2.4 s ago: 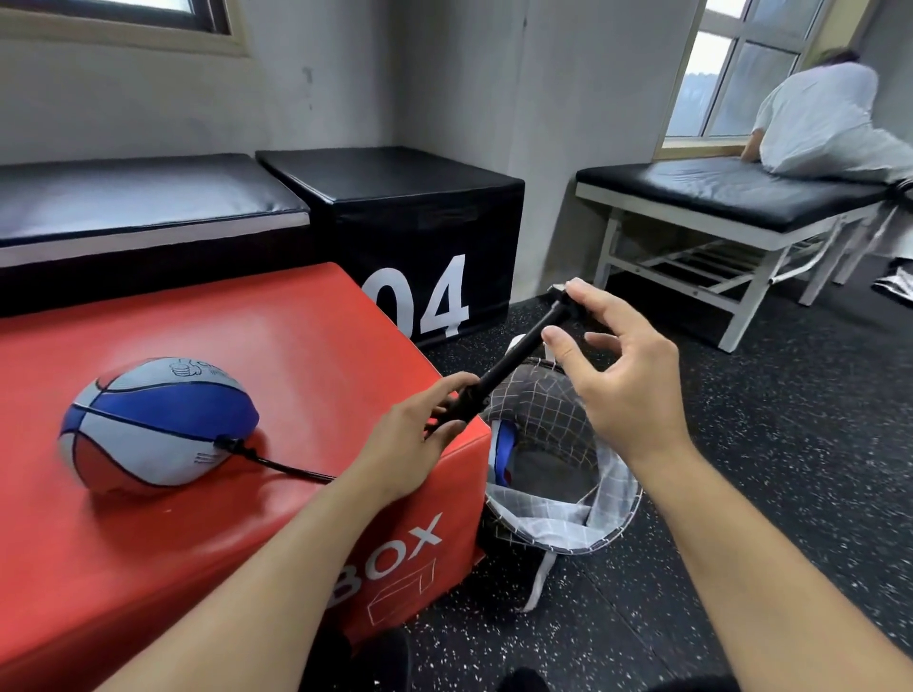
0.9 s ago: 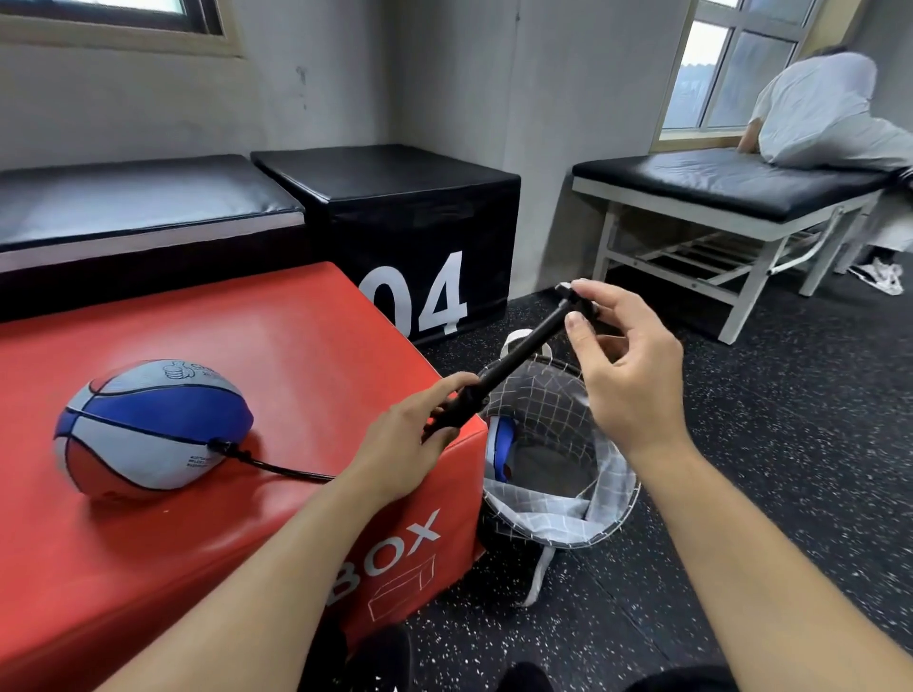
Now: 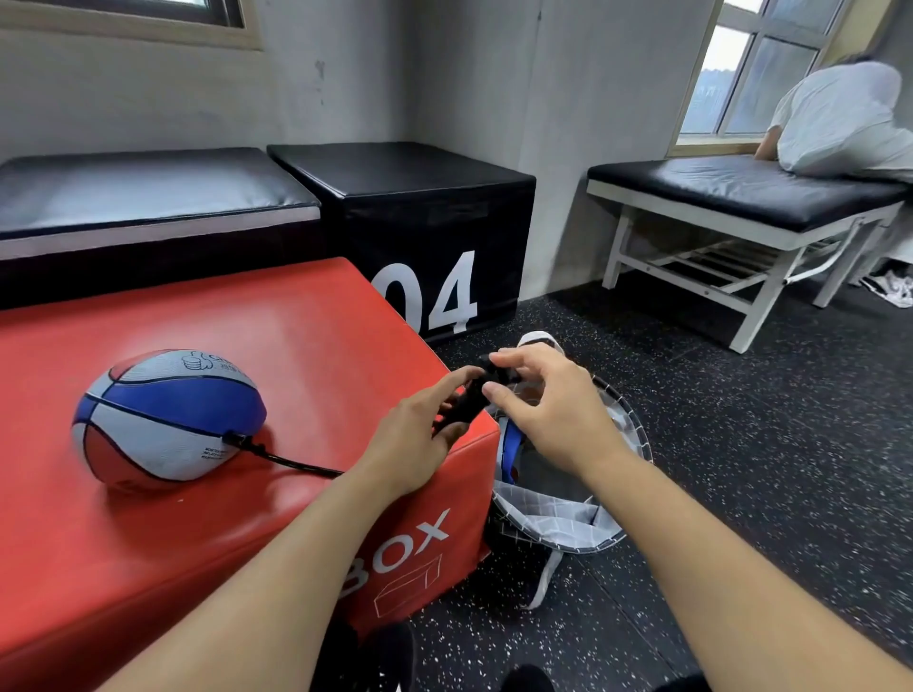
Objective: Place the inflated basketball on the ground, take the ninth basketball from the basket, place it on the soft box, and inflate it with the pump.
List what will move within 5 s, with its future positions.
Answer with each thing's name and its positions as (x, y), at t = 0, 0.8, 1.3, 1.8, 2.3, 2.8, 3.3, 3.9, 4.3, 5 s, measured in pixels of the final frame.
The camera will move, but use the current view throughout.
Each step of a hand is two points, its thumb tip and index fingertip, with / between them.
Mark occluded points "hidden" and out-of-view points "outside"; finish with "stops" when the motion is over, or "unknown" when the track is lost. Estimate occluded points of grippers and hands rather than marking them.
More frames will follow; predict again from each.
black hand pump with hose: (464, 405) (475, 399) (462, 404) (472, 410) (480, 405) (461, 400) (465, 406) (485, 405) (475, 401) (464, 403)
left hand: (462, 427)/(485, 366) (467, 430)/(495, 373) (459, 426)/(485, 366) (466, 429)/(496, 372) (468, 432)/(498, 373) (455, 425)/(480, 368) (460, 427)/(485, 367) (468, 434)/(500, 376) (463, 430)/(491, 373) (457, 426)/(482, 366)
right hand: (487, 386)/(488, 358) (563, 325)/(569, 293) (491, 370)/(493, 343) (502, 387)/(508, 361) (598, 321)/(605, 293) (521, 343)/(526, 307) (492, 389)/(493, 364) (599, 323)/(607, 295) (551, 336)/(558, 303) (485, 387)/(489, 357)

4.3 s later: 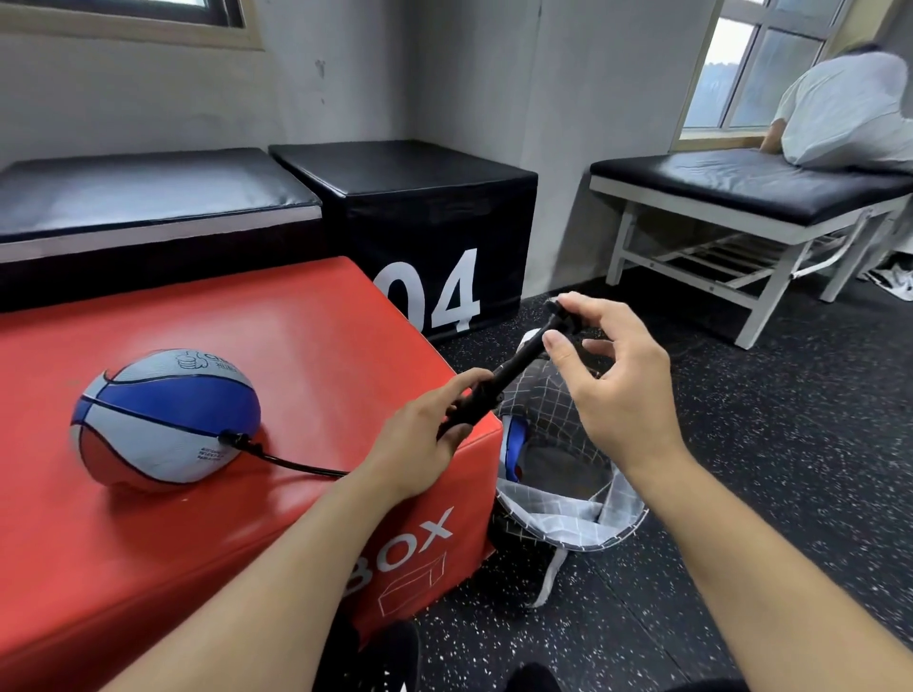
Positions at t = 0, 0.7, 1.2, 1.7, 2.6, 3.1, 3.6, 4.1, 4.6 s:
right hand: (553, 333)/(560, 300) (487, 385)/(491, 355) (606, 309)/(620, 278) (531, 329)/(537, 300) (524, 368)/(527, 346) (589, 315)/(603, 285) (505, 357)/(510, 328) (503, 388)/(506, 364) (607, 316)/(608, 292)

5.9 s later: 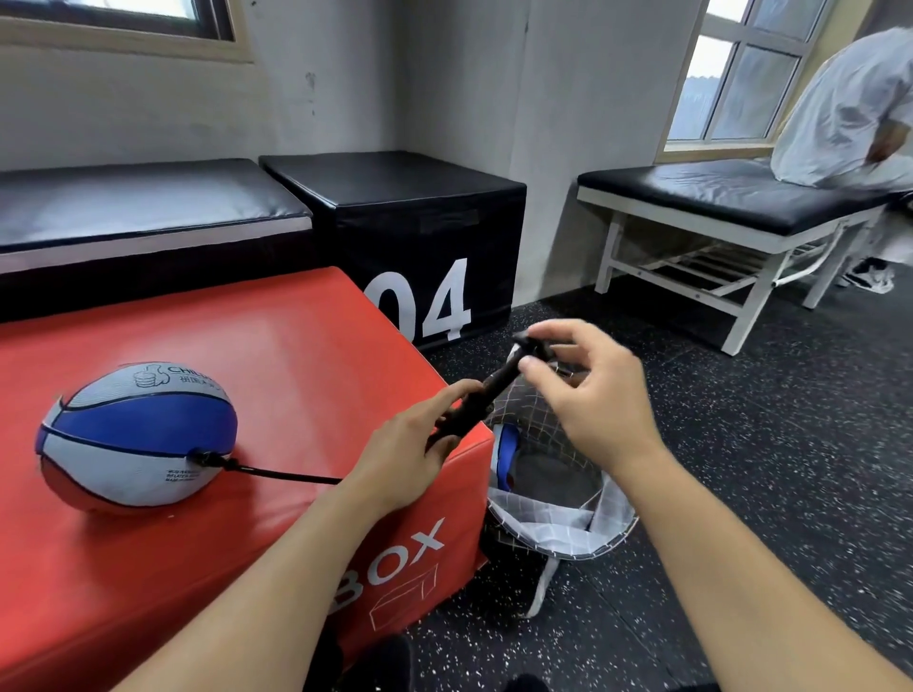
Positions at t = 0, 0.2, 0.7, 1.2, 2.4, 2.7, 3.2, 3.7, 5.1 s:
left hand: (454, 440)/(485, 380) (458, 441)/(489, 382) (449, 439)/(478, 378) (449, 437)/(474, 374) (442, 435)/(466, 374) (443, 435)/(470, 372) (456, 443)/(492, 383) stops
right hand: (525, 363)/(525, 336) (587, 327)/(596, 299) (524, 357)/(528, 319) (478, 401)/(482, 372) (489, 370)/(491, 338) (475, 397)/(473, 368) (531, 387)/(531, 354) (557, 343)/(569, 301) (590, 330)/(595, 304)

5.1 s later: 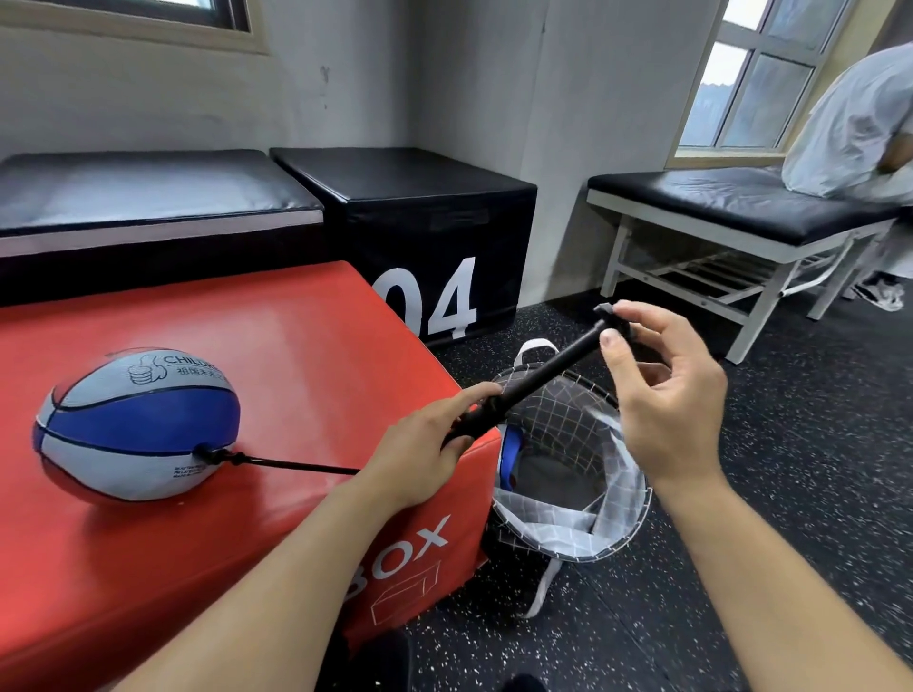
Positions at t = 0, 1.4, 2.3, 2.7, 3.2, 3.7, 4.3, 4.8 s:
black hand pump with hose: (484, 414) (487, 411) (469, 405) (481, 413) (495, 418) (466, 403) (477, 414) (494, 418)
left hand: (467, 441)/(503, 383) (469, 438)/(503, 379) (459, 433)/(486, 371) (467, 438)/(498, 378) (474, 443)/(514, 388) (453, 431)/(480, 369) (465, 439)/(496, 379) (474, 444)/(510, 387)
right hand: (610, 333)/(617, 306) (569, 355)/(570, 331) (509, 389)/(503, 350) (508, 398)/(512, 377) (627, 336)/(635, 314) (514, 373)/(531, 305) (501, 400)/(510, 373) (617, 337)/(629, 313)

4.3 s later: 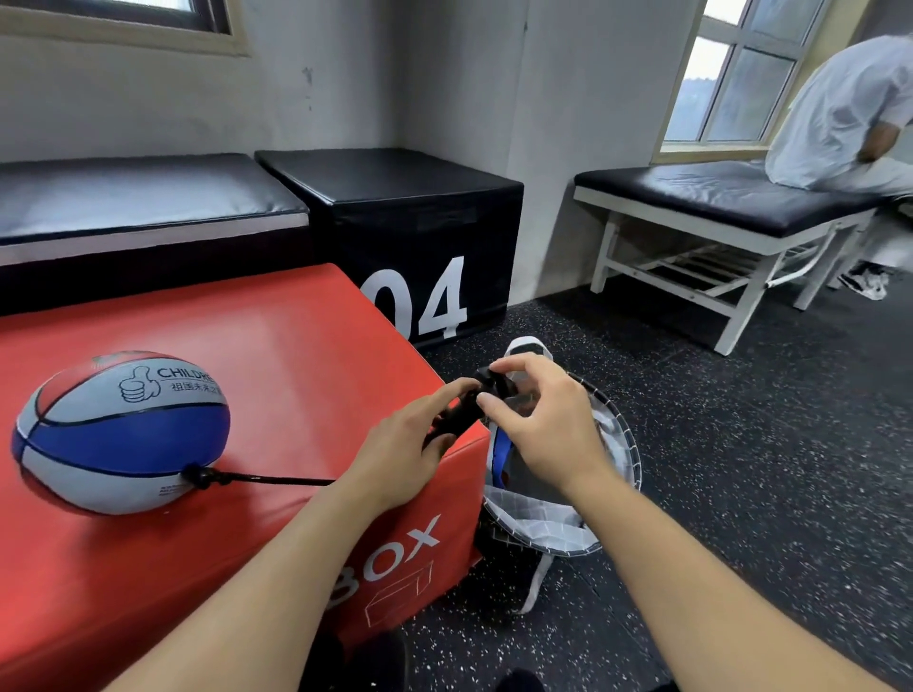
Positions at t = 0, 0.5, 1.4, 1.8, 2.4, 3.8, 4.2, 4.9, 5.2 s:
red, white and blue basketball: (121, 432) (121, 432) (121, 432) (121, 432) (121, 432) (121, 432) (121, 432) (118, 415) (112, 411)
black hand pump with hose: (461, 414) (476, 417) (450, 404) (466, 415) (461, 409) (389, 379) (390, 394) (367, 397) (367, 397)
left hand: (450, 438)/(478, 378) (459, 443)/(492, 386) (441, 431)/(465, 369) (454, 439)/(483, 379) (450, 436)/(479, 378) (388, 403)/(375, 354) (329, 410)/(312, 351) (87, 447)/(9, 405) (62, 440)/outside
right hand: (483, 398)/(491, 371) (594, 333)/(605, 310) (469, 411)/(468, 357) (498, 400)/(498, 373) (546, 341)/(569, 290) (399, 432)/(398, 382) (368, 411)/(367, 377) (195, 405)/(190, 368) (208, 365)/(200, 346)

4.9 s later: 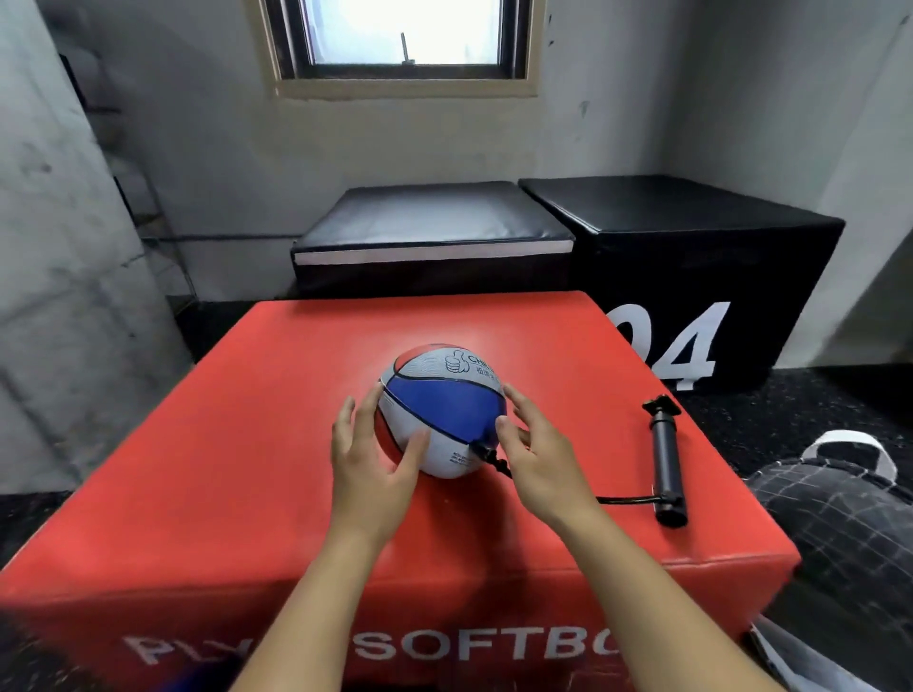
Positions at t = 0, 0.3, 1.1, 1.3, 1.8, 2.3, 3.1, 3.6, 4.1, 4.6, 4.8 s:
red, white and blue basketball: (441, 410) (445, 408) (442, 416) (440, 415) (435, 416) (428, 412) (422, 414) (357, 463) outside outside outside
black hand pump with hose: (666, 464) (666, 464) (692, 472) (705, 483) (710, 554) (578, 476) (588, 480) stops
left hand: (422, 432)/(383, 382) (420, 425)/(378, 370) (458, 437)/(425, 370) (456, 436)/(424, 372) (446, 437)/(414, 373) (437, 430)/(403, 371) (430, 436)/(364, 368) (333, 530)/(268, 394) outside outside outside
right hand: (500, 419)/(498, 383) (516, 385)/(509, 365) (474, 401)/(477, 393) (475, 399)/(475, 391) (501, 358)/(499, 353) (534, 267)/(528, 261) (450, 429)/(466, 375) (388, 484)/(429, 370) outside/(246, 647) outside outside

